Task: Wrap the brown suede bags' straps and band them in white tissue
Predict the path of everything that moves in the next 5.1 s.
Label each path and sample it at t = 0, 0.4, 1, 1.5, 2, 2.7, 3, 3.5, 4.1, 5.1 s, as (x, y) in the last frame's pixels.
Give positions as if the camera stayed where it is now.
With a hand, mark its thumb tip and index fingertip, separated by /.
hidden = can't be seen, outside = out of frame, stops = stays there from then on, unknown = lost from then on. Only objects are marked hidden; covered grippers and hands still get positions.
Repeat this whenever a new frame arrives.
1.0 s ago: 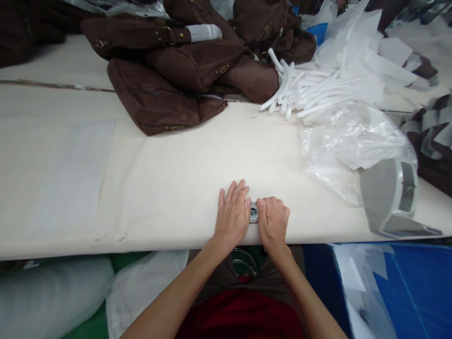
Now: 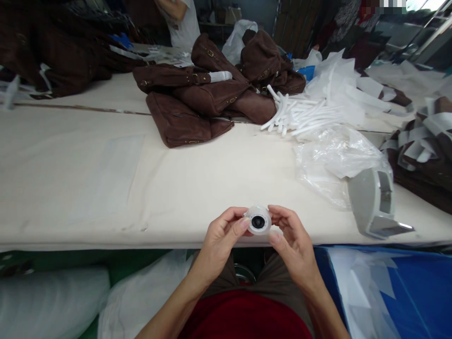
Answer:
clear tape roll with black hub: (258, 221) (265, 246) (271, 282) (270, 240) (299, 226) (340, 232) (372, 221) (400, 207) (392, 184) (386, 184)
left hand: (249, 221)/(254, 217) (258, 247)/(255, 257) (265, 285)/(256, 291) (254, 249)/(260, 220) (297, 236)/(296, 230) (339, 229)/(342, 234) (379, 215)/(366, 217) (413, 198)/(395, 198) (395, 177)/(388, 178) (387, 179)/(383, 182)
right hand: (269, 233)/(270, 209) (277, 251)/(270, 246) (286, 294)/(269, 285) (282, 245)/(268, 240) (312, 241)/(305, 221) (346, 235)/(333, 220) (377, 224)/(367, 212) (407, 208)/(395, 200) (396, 186)/(388, 177) (409, 199)/(400, 193)

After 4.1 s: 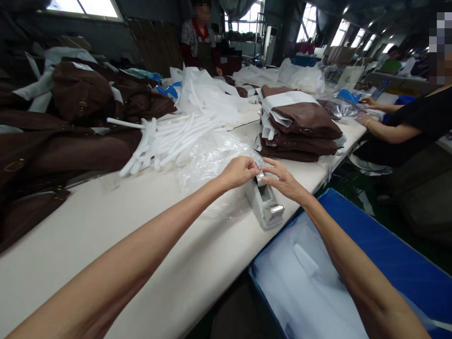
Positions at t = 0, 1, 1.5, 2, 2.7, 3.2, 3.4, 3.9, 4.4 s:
left hand: (258, 172)/(255, 175) (256, 176)/(256, 179) (256, 169)/(254, 172) (259, 171)/(258, 175) (257, 172)/(259, 176) (250, 177)/(256, 172) (255, 186)/(258, 172) (261, 189)/(259, 177) (261, 189)/(260, 179)
right hand: (262, 181)/(257, 173) (277, 185)/(272, 181) (268, 182)/(264, 176) (268, 185)/(264, 177) (264, 182)/(259, 177) (264, 181)/(263, 185) (270, 181)/(269, 184) (265, 184)/(255, 175) (263, 180)/(263, 183)

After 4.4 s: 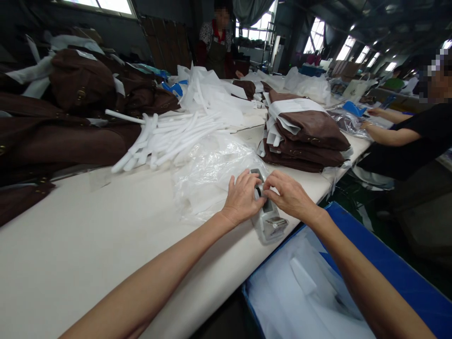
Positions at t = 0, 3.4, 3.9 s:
clear tape roll with black hub: (263, 191) (252, 213) (252, 213)
left hand: (263, 199)/(262, 188) outside/(100, 338) outside
right hand: (266, 189)/(266, 193) (293, 210)/(286, 199) (132, 284)/(123, 271)

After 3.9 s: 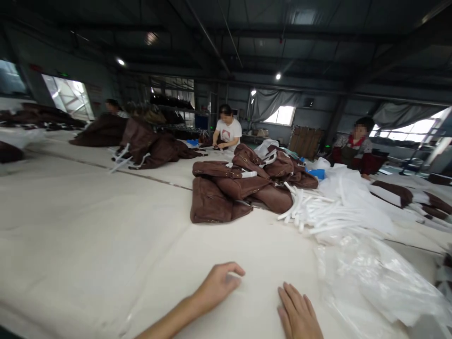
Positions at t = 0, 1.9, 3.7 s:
brown suede shoulder bag: (215, 203) (253, 322) outside
left hand: (236, 283)/(243, 279) outside (246, 281)/(246, 273)
right hand: (283, 309)/(277, 291) (292, 308)/(286, 297) (289, 298)/(290, 288)

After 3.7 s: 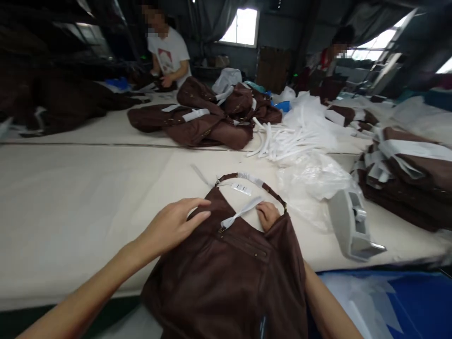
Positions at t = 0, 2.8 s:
brown suede shoulder bag: (230, 278) (226, 219)
left hand: (208, 214)/(211, 208) (161, 233)/(169, 215)

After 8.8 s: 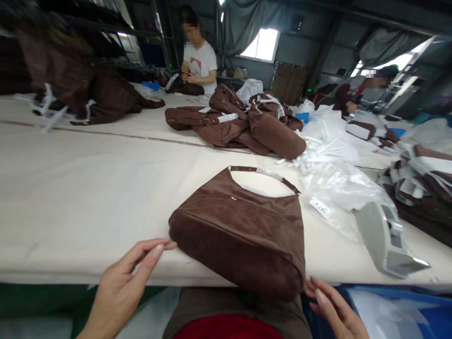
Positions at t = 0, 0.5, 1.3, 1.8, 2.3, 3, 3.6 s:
brown suede shoulder bag: (240, 235) (249, 219) (244, 223) (240, 222) (220, 203) (213, 190) (212, 193)
left hand: (164, 248)/(169, 243) (206, 216)/(201, 219) (232, 230)/(229, 225) (206, 212)/(210, 197) unknown
right hand: (315, 293)/(304, 281) (296, 220)/(297, 205) (289, 244)/(281, 229) (294, 214)/(295, 212) (242, 240)/(242, 235) (288, 199)/(286, 198) (285, 185)/(292, 182)

